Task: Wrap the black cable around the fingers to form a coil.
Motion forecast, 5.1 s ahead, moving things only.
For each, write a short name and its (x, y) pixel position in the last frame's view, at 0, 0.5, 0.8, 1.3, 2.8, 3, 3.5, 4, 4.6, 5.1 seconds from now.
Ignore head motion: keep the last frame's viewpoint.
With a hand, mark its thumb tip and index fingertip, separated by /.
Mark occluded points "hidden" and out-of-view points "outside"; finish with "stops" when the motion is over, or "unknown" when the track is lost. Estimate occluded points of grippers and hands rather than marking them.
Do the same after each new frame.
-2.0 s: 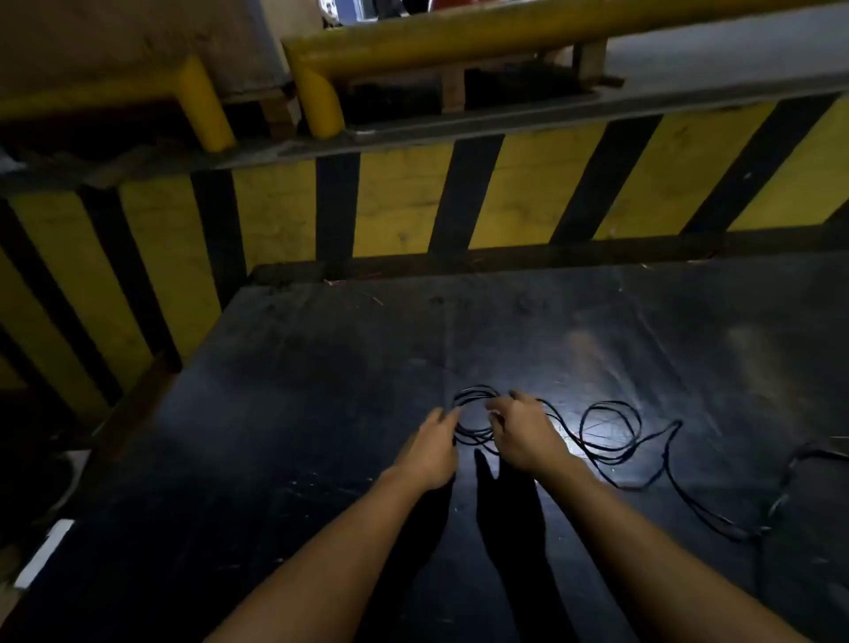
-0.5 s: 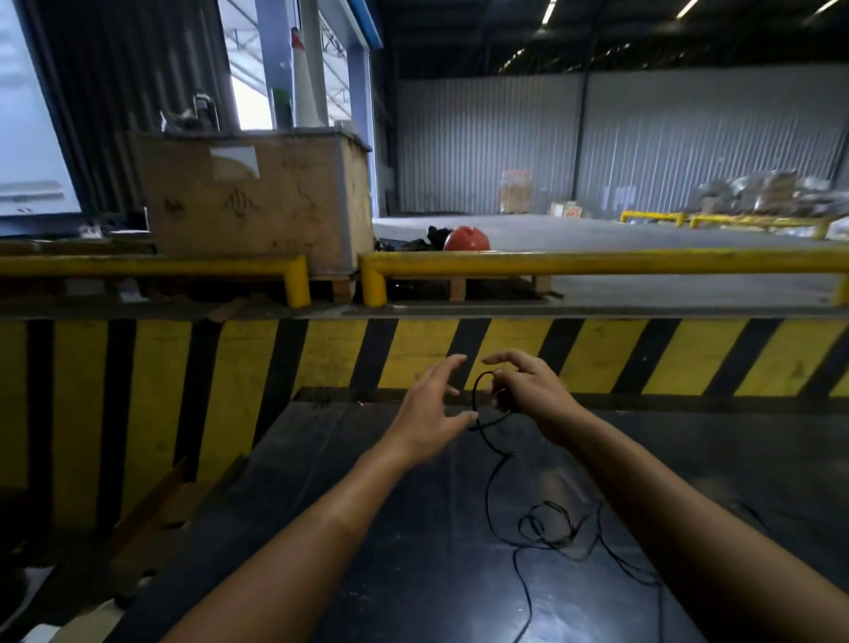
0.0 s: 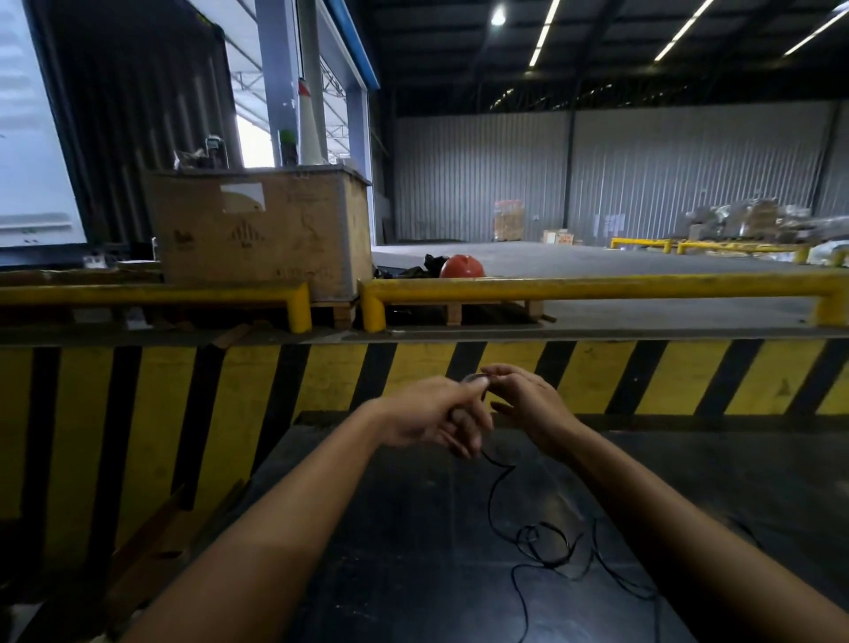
black cable: (501, 475) (497, 517) (579, 482) (452, 452) (452, 436) (466, 393) (429, 446) (476, 419) (441, 465) (454, 358)
left hand: (484, 381)/(490, 425) (434, 320)/(446, 309) (462, 423)/(469, 426) (441, 299)/(463, 281) (475, 392)/(509, 403) (468, 335)/(509, 334) (459, 406)/(474, 415) (477, 365)/(520, 368) (467, 422)/(489, 440) (443, 312)/(473, 302)
right hand: (492, 380)/(476, 373) (471, 455)/(475, 478) (504, 356)/(505, 362) (443, 466)/(446, 488) (506, 342)/(511, 348) (480, 425)/(477, 441) (493, 408)/(498, 416) (478, 449)/(459, 452) (505, 383)/(510, 389) (453, 450)/(457, 478)

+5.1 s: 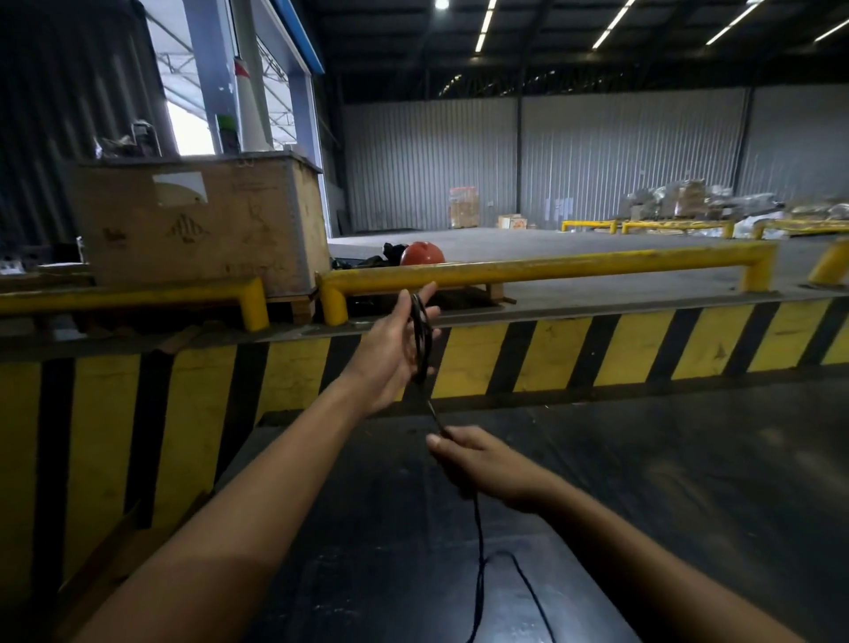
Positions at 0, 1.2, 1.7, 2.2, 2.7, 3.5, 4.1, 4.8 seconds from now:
black cable: (422, 342) (384, 425) (439, 360) (396, 396) (445, 365) (414, 438) (412, 418) (560, 471)
left hand: (407, 295)/(438, 284) (393, 337)/(403, 340) (429, 305)/(479, 306) (422, 378)/(421, 409) (432, 307)/(481, 309) (436, 377)/(473, 405) (430, 372)/(449, 379) (533, 391)/(537, 460)
right hand: (427, 435)/(433, 464) (482, 464)/(487, 477) (473, 390)/(469, 413) (482, 423)/(480, 425) (460, 405)/(455, 427) (484, 360)/(486, 372) (440, 504)/(451, 515) (579, 426)/(555, 428)

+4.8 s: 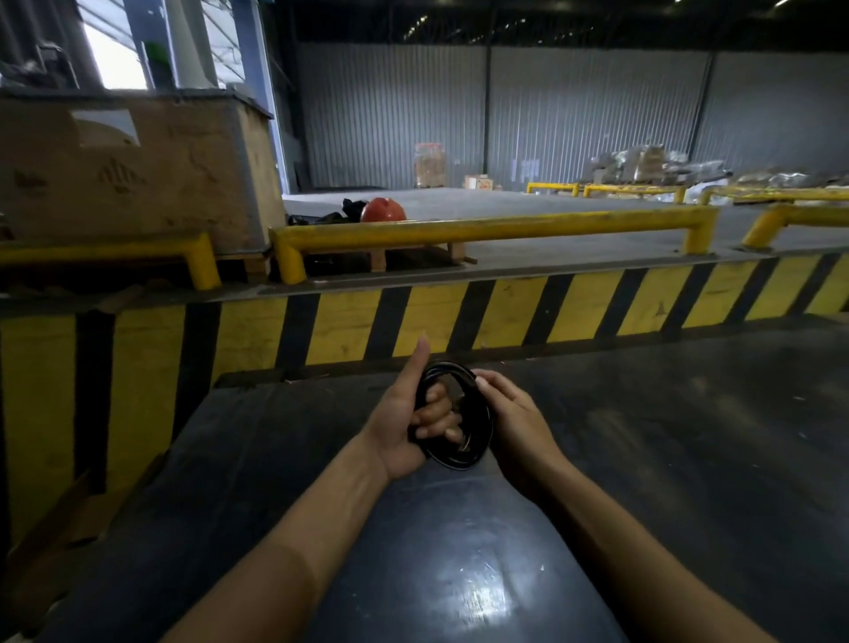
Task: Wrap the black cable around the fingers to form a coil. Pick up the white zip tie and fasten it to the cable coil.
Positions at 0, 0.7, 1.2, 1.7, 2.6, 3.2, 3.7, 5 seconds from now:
black cable: (454, 415) (502, 472) (511, 593) (493, 617) (530, 521) (530, 456) (528, 436) (549, 435)
white and black cable tie: hidden outside outside outside (575, 448) (583, 381) (595, 355) (595, 362)
left hand: (429, 343)/(429, 406) (474, 407)/(482, 447) (511, 501)/(491, 556) (488, 548)/(481, 576) (552, 461)/(548, 472) (551, 394)/(555, 400) (529, 364)/(532, 351) (540, 348)/(556, 370)
right hand: (478, 374)/(455, 377) (507, 470)/(491, 448) (510, 547)/(512, 567) (582, 624)/(584, 606) (562, 445)/(571, 440) (563, 372)/(554, 373) (578, 349)/(571, 347) (556, 374)/(552, 374)

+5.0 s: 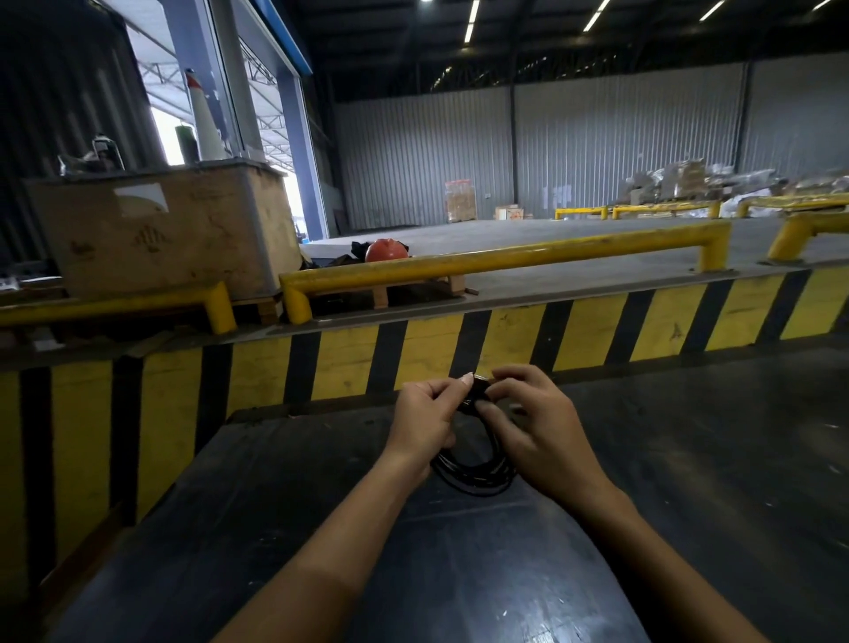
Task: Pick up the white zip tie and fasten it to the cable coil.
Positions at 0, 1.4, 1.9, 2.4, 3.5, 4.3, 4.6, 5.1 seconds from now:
black cable: (474, 461) (432, 553) (430, 627) outside (365, 486) (366, 480) (379, 473) (386, 457)
white and black cable tie: (479, 387) (431, 508) (444, 601) outside (380, 472) (375, 496) (383, 485) (379, 485)
white and black cable tie: outside outside outside outside (396, 440) (396, 416) (402, 414) (448, 409)
left hand: (470, 375)/(483, 397) (429, 461)/(435, 493) (424, 639)/(421, 625) outside/(375, 618) (384, 439)/(383, 454) (371, 393)/(391, 416) (370, 400)/(391, 416) (365, 428)/(378, 434)
right hand: (480, 401)/(479, 400) (442, 508)/(439, 500) (469, 609)/(463, 629) outside (392, 444)/(395, 444) (393, 414)/(390, 420) (400, 413)/(400, 418) (444, 409)/(443, 412)

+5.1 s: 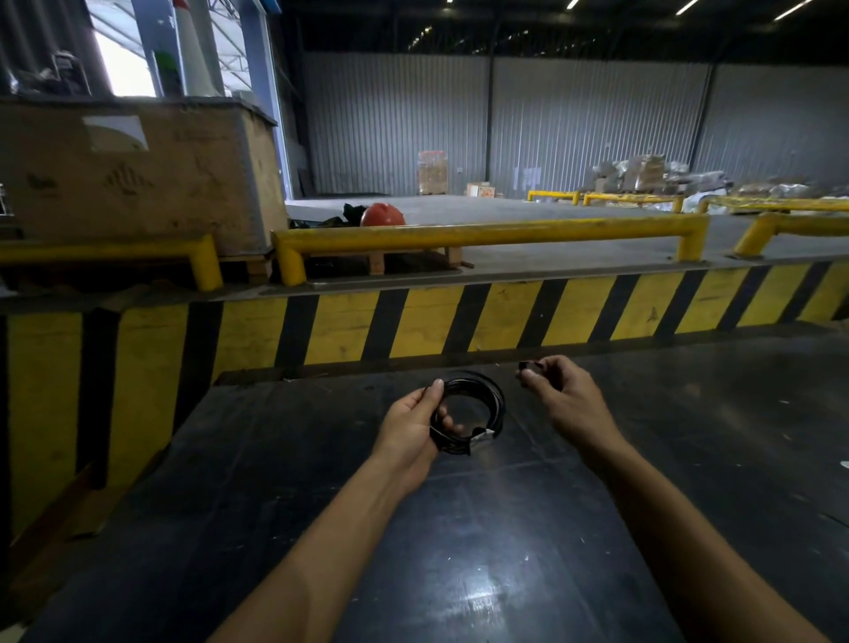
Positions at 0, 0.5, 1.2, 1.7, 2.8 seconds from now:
black cable: (466, 412) (477, 431) (472, 421) (478, 419) (499, 492)
white and black cable tie: (480, 436) (491, 458) (491, 446) (492, 449) hidden
white and black cable tie: (529, 369) (476, 398) (473, 400) (477, 399) (523, 463)
left hand: (444, 385)/(456, 390) (442, 387)/(467, 400) (436, 383)/(456, 391) (448, 380)/(467, 390) (499, 485)/(491, 478)
right hand: (524, 368)/(522, 371) (478, 381)/(470, 392) (475, 395)/(474, 392) (472, 402)/(471, 395) (519, 465)/(534, 466)

